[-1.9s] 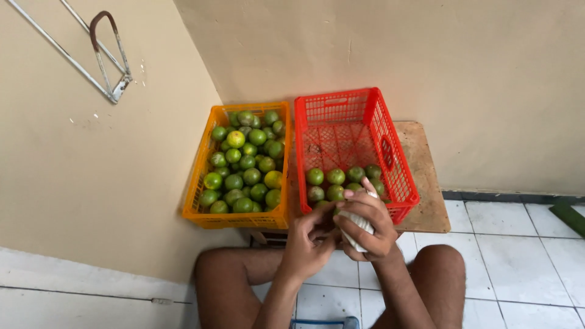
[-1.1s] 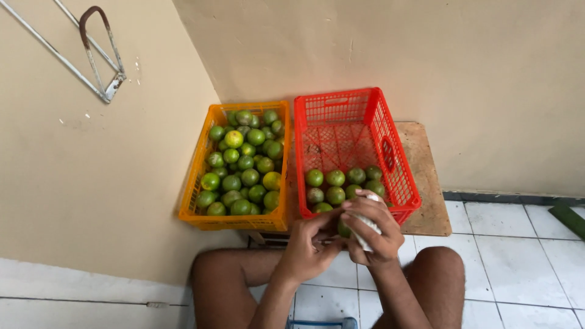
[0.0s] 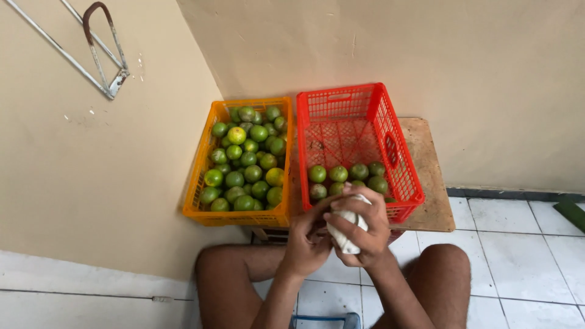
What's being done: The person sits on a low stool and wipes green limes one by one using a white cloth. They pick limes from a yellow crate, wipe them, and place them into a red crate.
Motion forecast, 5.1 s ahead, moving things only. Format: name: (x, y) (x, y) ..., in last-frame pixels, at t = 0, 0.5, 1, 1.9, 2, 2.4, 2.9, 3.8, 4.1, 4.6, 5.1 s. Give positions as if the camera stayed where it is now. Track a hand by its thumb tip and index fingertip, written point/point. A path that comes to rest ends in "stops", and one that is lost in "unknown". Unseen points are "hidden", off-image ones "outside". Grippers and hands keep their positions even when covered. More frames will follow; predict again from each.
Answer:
white cloth: (347, 227) (345, 231) (379, 203) (372, 200) (394, 195) (358, 227) (377, 208) (367, 248) (354, 253) (372, 247) (355, 248)
green lime: (336, 212) (338, 212) (350, 246) (346, 215) (362, 212) (343, 206) (345, 215) (345, 241) (339, 243) (345, 242) (336, 240)
left hand: (338, 235)/(341, 197) (336, 241)/(336, 199) (342, 225)/(339, 197) (347, 229)/(361, 198) (369, 238)/(367, 194) (333, 212)/(343, 188) (357, 231)/(353, 200) (346, 248)/(343, 225) (344, 251)/(338, 225) (338, 257)/(344, 233) (338, 258)/(337, 226)
right hand: (327, 241)/(325, 217) (318, 243)/(321, 222) (386, 194)/(368, 186) (361, 201)/(362, 179) (395, 197)/(396, 177) (340, 240)/(342, 211) (373, 210)/(361, 190) (356, 259)/(351, 216) (338, 264)/(341, 226) (357, 253)/(356, 217) (338, 245)/(336, 224)

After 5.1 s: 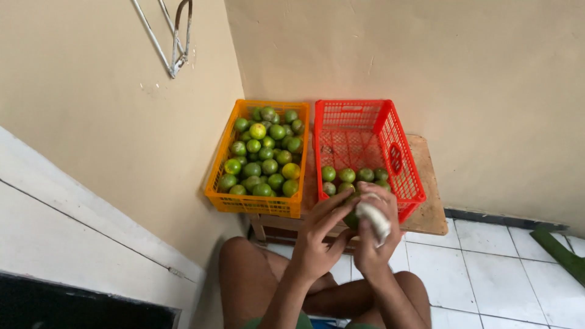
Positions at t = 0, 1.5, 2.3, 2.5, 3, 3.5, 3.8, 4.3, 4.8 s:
white cloth: (374, 218) (368, 210) (364, 216) (358, 222) (366, 209) (370, 200) (346, 214) (369, 210) (370, 208)
green lime: (356, 214) (348, 202) (350, 214) (348, 206) (344, 209) (352, 220) (337, 208) (344, 209) (349, 217)
left hand: (352, 233)/(358, 200) (350, 225)/(337, 189) (345, 235)/(347, 199) (345, 231)/(344, 192) (348, 229)/(337, 192) (351, 242)/(348, 202) (338, 231)/(341, 201) (357, 232)/(340, 190) (353, 239)/(343, 195)
right hand: (359, 216)/(358, 199) (351, 209)/(355, 187) (350, 217)/(345, 200) (337, 223)/(340, 209) (352, 210)/(348, 189) (367, 198)/(355, 185) (330, 220)/(331, 198) (361, 208)/(355, 190) (360, 209)/(355, 186)

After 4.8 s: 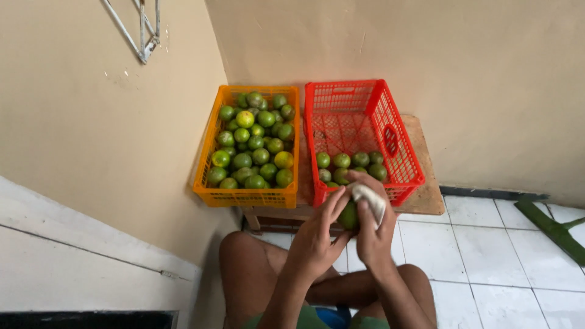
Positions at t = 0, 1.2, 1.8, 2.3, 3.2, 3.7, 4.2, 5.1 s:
white cloth: (370, 201) (356, 206) (359, 214) (357, 169) (336, 113) (358, 150) stops
green lime: (348, 212) (336, 195) (333, 196) (335, 160) (319, 141) stops
green lime: (242, 161) (242, 161) (242, 161) (242, 161) hidden hidden hidden (233, 152)
left hand: (352, 233)/(341, 189) (340, 210)/(328, 180) (337, 211)/(323, 179) (322, 173)/(320, 151) (269, 161)/(257, 155) (271, 164)/(249, 147) (248, 157)/(237, 146) (215, 142)/(240, 152)
right hand: (360, 202)/(353, 178) (345, 207)/(342, 187) (346, 212)/(347, 192) (336, 176)/(341, 148) (326, 125)/(328, 112) (348, 152)/(357, 145) stops

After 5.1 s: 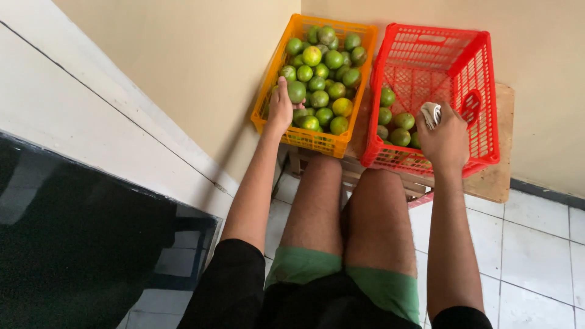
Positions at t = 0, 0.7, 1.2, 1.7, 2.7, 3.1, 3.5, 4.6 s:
white cloth: (431, 114) (430, 118) (429, 118) (429, 117) (424, 121) (440, 125) (455, 132) (465, 137)
green lime: (295, 91) (302, 94) (305, 95) (306, 94) (305, 100) (307, 100) (332, 100) (443, 122)
left hand: (280, 77)/(302, 93) (293, 81)/(305, 92) (304, 88)/(299, 90) (312, 90)/(299, 91) (312, 98)/(297, 97) (316, 100)/(301, 99) (343, 101)/(324, 100) (441, 144)/(443, 118)
right hand: (418, 115)/(431, 113) (419, 120)/(433, 121) (418, 122)/(430, 121) (419, 120)/(430, 116) (414, 124)/(425, 109) (424, 121)/(437, 105) (440, 123)/(450, 112) (462, 135)/(470, 115)

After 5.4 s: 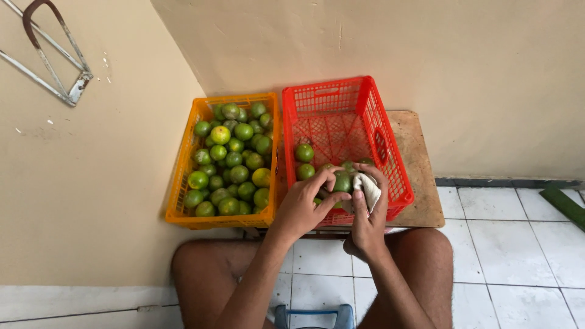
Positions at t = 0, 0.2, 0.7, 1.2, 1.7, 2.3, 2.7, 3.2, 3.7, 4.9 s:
white cloth: (367, 190) (367, 189) (369, 191) (374, 190) (371, 205) (354, 209) (350, 202) (347, 207) (340, 218) (352, 210)
green lime: (340, 182) (340, 182) (342, 182) (348, 189) (352, 206) (339, 198) (335, 199) (327, 199) (326, 197) (331, 206)
left hand: (345, 194)/(331, 189) (347, 197)/(331, 180) (347, 194)/(347, 171) (348, 205)/(348, 172) (347, 222)/(350, 189) (335, 212)/(336, 180) (332, 212)/(334, 183) (331, 212)/(327, 181) (327, 214)/(329, 184) (333, 218)/(331, 186)
right hand: (358, 190)/(361, 167) (359, 188)/(363, 165) (359, 190)/(362, 166) (362, 190)/(364, 168) (361, 200)/(350, 188) (334, 207)/(331, 193) (339, 193)/(335, 181) (328, 206)/(327, 190) (322, 221)/(318, 204) (343, 202)/(333, 185)

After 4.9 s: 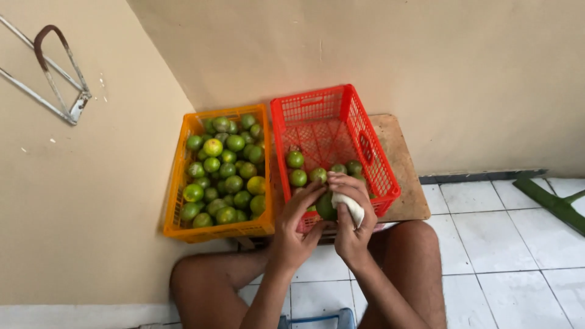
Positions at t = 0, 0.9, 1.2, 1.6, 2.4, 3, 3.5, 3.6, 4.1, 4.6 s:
white cloth: (348, 207) (334, 196) (336, 199) (343, 192) (322, 218) (366, 209) (349, 196) (333, 202) (317, 205) (320, 198)
green lime: (327, 206) (321, 203) (318, 207) (324, 200) (306, 204) (337, 213) (323, 199) (316, 195) (304, 200) (307, 195)
left hand: (330, 217)/(325, 187) (320, 213)/(319, 186) (320, 220)/(319, 196) (325, 217)/(319, 199) (313, 225)/(300, 206) (334, 234)/(323, 209) (331, 216)/(312, 183) (323, 206)/(316, 180) (314, 213)/(297, 187) (312, 211)/(309, 180)
right hand: (339, 200)/(328, 185) (312, 197)/(323, 175) (321, 204)/(320, 178) (344, 190)/(325, 178) (317, 224)/(310, 201) (354, 207)/(344, 188) (343, 196)/(330, 178) (320, 199)/(314, 182) (307, 208)/(298, 187) (306, 195)/(308, 176)

